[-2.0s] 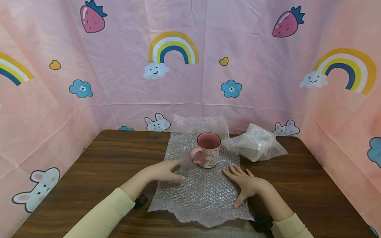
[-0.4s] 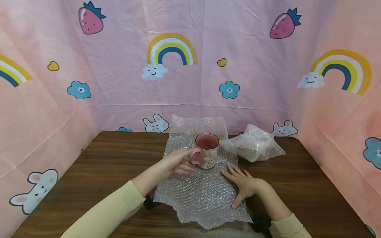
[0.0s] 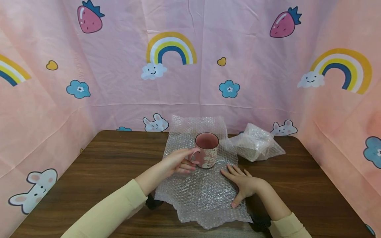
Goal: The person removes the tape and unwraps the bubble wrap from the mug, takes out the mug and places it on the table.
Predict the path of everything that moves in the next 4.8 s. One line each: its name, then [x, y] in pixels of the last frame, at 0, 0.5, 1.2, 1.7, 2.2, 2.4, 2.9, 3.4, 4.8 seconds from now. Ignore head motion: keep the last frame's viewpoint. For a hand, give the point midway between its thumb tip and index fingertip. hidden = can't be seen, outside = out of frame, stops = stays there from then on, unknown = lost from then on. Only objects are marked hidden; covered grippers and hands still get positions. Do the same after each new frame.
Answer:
pink patterned mug: [206, 151] [206, 151] [205, 148] [194, 143] [186, 139] [181, 138] [173, 136] [163, 135] [147, 136]
left hand: [188, 153] [188, 153] [188, 151] [177, 147] [168, 143] [163, 141] [155, 140] [144, 140] [132, 140]

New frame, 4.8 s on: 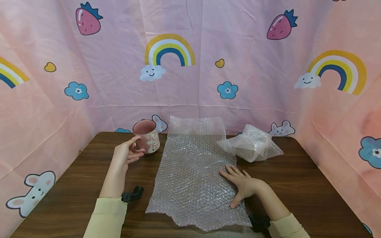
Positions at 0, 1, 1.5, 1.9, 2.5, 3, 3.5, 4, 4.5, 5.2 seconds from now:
left hand: [130, 141] [129, 143] [131, 144] [131, 144] [127, 142] [132, 134] [160, 128] [190, 134] [212, 138] [230, 140]

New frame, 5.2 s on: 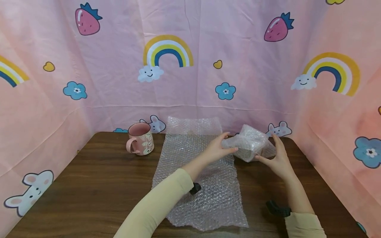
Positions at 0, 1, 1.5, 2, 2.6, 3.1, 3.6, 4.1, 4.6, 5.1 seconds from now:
bubble-wrapped pale mug: [251, 143] [252, 143] [252, 143] [252, 143] [255, 143] [258, 141] [263, 137] [264, 133] [263, 131] [260, 129]
left hand: [228, 140] [235, 142] [236, 142] [239, 144] [242, 145] [245, 145] [248, 140] [249, 137] [247, 134] [243, 132]
right hand: [259, 144] [255, 151] [253, 150] [252, 150] [255, 150] [257, 148] [262, 147] [264, 141] [265, 138] [262, 136]

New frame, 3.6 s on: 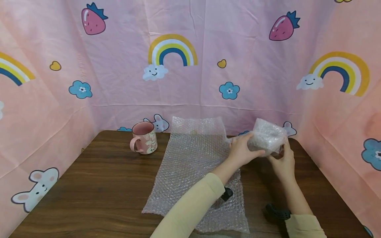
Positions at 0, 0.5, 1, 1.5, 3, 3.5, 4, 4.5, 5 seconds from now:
bubble-wrapped pale mug: [267, 138] [268, 133] [267, 131] [265, 130] [234, 132] [224, 135] [214, 137] [209, 141] [206, 146]
left hand: [253, 140] [253, 137] [251, 134] [247, 132] [220, 130] [210, 132] [200, 135] [195, 139] [192, 143]
right hand: [266, 148] [269, 142] [269, 138] [267, 137] [239, 139] [228, 142] [219, 147] [216, 150] [212, 155]

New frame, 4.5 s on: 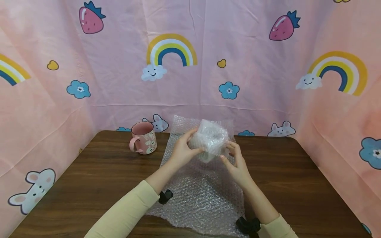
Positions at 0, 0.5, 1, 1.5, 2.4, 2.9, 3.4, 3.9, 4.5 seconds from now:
bubble-wrapped pale mug: [210, 141] [207, 146] [207, 149] stops
left hand: [195, 138] [192, 143] [192, 146] [192, 146] [192, 147] [191, 146] [189, 144] [185, 141] [176, 141]
right hand: [217, 149] [212, 155] [212, 158] [210, 158] [211, 159] [213, 159] [214, 153] [213, 151] [211, 151]

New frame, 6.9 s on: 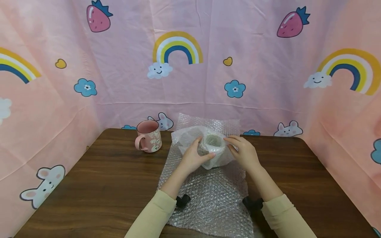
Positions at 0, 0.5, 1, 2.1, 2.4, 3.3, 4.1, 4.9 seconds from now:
right hand: [220, 143] [219, 141] [220, 138] [231, 134] [234, 136] [231, 144] [234, 149] [233, 144]

